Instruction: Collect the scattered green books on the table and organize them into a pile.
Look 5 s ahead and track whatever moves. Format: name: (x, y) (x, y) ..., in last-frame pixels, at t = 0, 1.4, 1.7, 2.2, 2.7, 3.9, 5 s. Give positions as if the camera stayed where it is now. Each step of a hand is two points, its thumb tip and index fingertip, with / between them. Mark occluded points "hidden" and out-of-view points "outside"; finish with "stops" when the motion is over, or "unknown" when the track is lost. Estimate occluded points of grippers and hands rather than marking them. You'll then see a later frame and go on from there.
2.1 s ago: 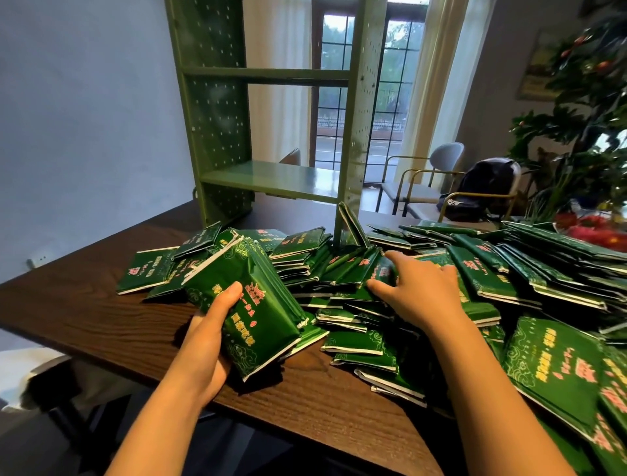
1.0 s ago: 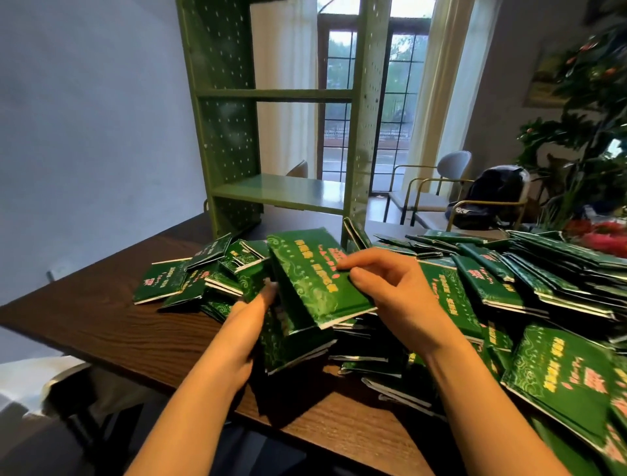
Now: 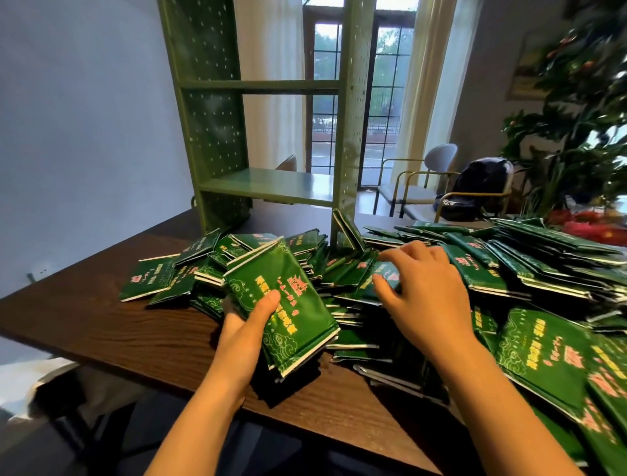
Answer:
stack of green booklets: (280, 312) (272, 321) (273, 322) (265, 327) (279, 323) (270, 318) (246, 305)
green booklet: (283, 304) (270, 319) hidden hidden hidden hidden hidden
green booklet: hidden (308, 297) (298, 307) (269, 325) (285, 325) hidden hidden
green booklet: (380, 281) (380, 281) (380, 281) (380, 281) (380, 281) (308, 301) hidden
left hand: (277, 298)/(270, 284) (276, 299)/(263, 289) (264, 286)/(250, 276) (275, 320)/(261, 284) (260, 318)/(263, 294) (265, 285)/(269, 277) (246, 313)/(222, 239)
right hand: (372, 270)/(377, 250) (350, 282)/(322, 268) (336, 304)/(314, 279) (311, 333)/(278, 295) (384, 272)/(388, 245) (326, 300)/(328, 250) (265, 236)/(240, 240)

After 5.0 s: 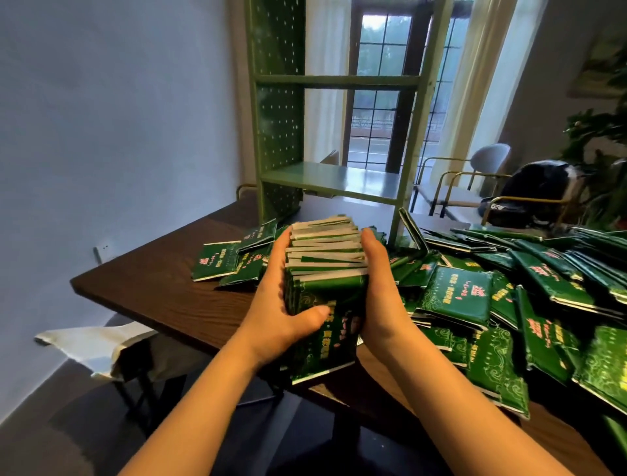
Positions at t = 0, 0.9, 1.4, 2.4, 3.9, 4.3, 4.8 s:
stack of green booklets: (326, 294) (308, 299) (318, 296) (233, 277) (240, 272) (217, 224) (259, 191)
left hand: (330, 302)/(300, 230) (313, 301)/(290, 241) (329, 314)/(303, 242) (248, 292)/(216, 234) (249, 285)/(216, 247) (215, 208)/(220, 201) (255, 154)/(280, 177)
right hand: (354, 230)/(319, 232) (356, 221)/(314, 239) (365, 234)/(348, 229) (272, 223)/(236, 236) (259, 200)/(232, 222) (222, 163)/(212, 178) (263, 172)/(249, 188)

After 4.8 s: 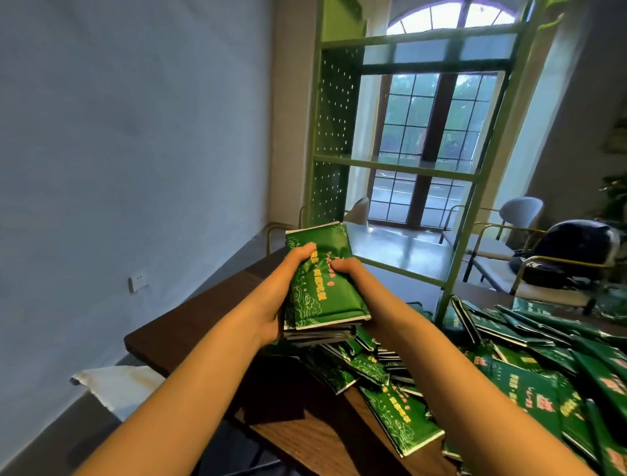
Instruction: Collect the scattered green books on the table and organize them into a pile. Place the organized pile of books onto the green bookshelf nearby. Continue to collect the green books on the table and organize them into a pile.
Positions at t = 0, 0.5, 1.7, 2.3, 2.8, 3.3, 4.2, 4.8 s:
stack of green booklets: (321, 283) (342, 261) (353, 210) (346, 211) (347, 208) (348, 218) (350, 210) (350, 210)
left hand: (321, 248)/(343, 271) (330, 217)/(356, 238) (309, 210)/(303, 211) (309, 209)/(303, 210) (308, 210)/(303, 211) (308, 211)/(303, 213) (371, 261)/(366, 262) (515, 377)/(524, 378)
right hand: (327, 264)/(310, 275) (340, 233)/(329, 245) (356, 188)/(345, 201) (349, 188)/(347, 201) (359, 181)/(354, 197) (357, 199)/(358, 208) (406, 256)/(392, 253) (585, 404)/(561, 390)

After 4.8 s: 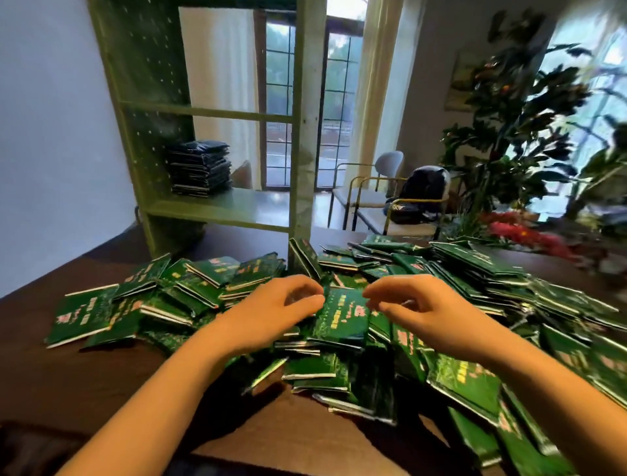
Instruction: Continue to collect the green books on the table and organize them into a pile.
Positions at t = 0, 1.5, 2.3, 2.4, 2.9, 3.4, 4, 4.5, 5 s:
stack of green booklets: (342, 316) (364, 312) (350, 318) (349, 314) (353, 269) (371, 303) (376, 305) (373, 305) (365, 308)
green booklet: hidden (458, 266) (456, 269) (456, 268) (433, 236) (378, 282) (375, 297) (373, 298) hidden
green booklet: hidden hidden hidden hidden hidden (474, 274) (462, 270) (455, 266) (401, 275)
left hand: (324, 296)/(332, 295) (357, 295)/(350, 302) (375, 318)/(339, 278) (372, 314)/(337, 276) (345, 255)/(350, 252) (349, 260)/(384, 261) (369, 282)/(369, 275) (367, 286)/(360, 276) (365, 265)/(341, 267)
right hand: (371, 302)/(352, 296) (447, 286)/(455, 255) (449, 279)/(474, 247) (449, 278)/(475, 244) (447, 242)/(449, 209) (394, 286)/(388, 258) (478, 259)/(475, 250) (457, 269)/(472, 240) (398, 287)/(417, 251)

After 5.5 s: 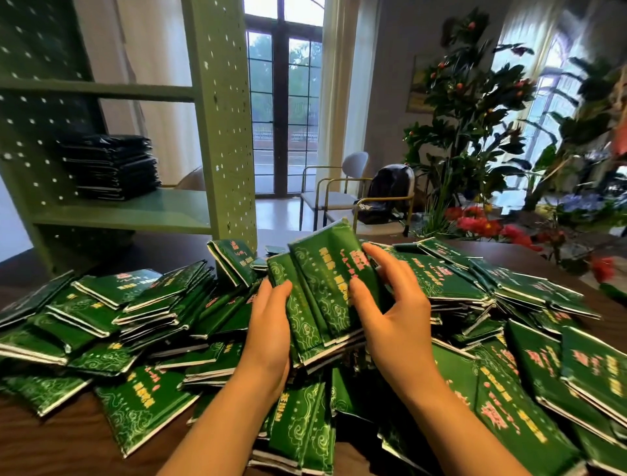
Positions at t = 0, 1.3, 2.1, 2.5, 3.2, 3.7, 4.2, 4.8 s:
stack of green booklets: (306, 316) (311, 310) (320, 334) (308, 306) (323, 299) (227, 445) (209, 474) outside
green booklet: (336, 280) (312, 303) hidden hidden hidden hidden hidden hidden
green booklet: hidden (411, 273) (335, 277) (307, 287) (323, 293) hidden hidden hidden
green booklet: hidden hidden hidden hidden hidden (430, 454) (430, 454) (422, 426)
left hand: (284, 277)/(264, 267) (313, 287)/(307, 276) (307, 274)/(296, 285) (308, 274)/(306, 269) (329, 290)/(319, 280) (235, 447)/(219, 357) (231, 465)/(203, 412) (275, 467)/(292, 459)
right hand: (351, 279)/(357, 242) (375, 305)/(404, 254) (330, 295)/(334, 270) (316, 325)/(302, 273) (346, 296)/(344, 238) (232, 475)/(278, 340) outside/(269, 380) (392, 458)/(381, 380)

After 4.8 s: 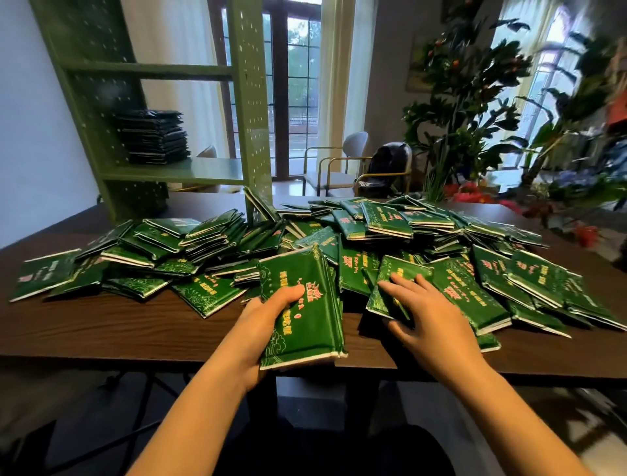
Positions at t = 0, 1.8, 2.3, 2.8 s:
stack of green booklets: (300, 308) (305, 263) (306, 276) (308, 288)
green booklet: (400, 288) (304, 250) hidden hidden
green booklet: (386, 219) (386, 217) (380, 204) (312, 240)
left hand: (310, 293)/(318, 298) (295, 245)/(299, 253) unknown
right hand: (381, 314)/(374, 269) (374, 234)/(384, 199) (400, 213)/(394, 198) (326, 262)/(313, 248)

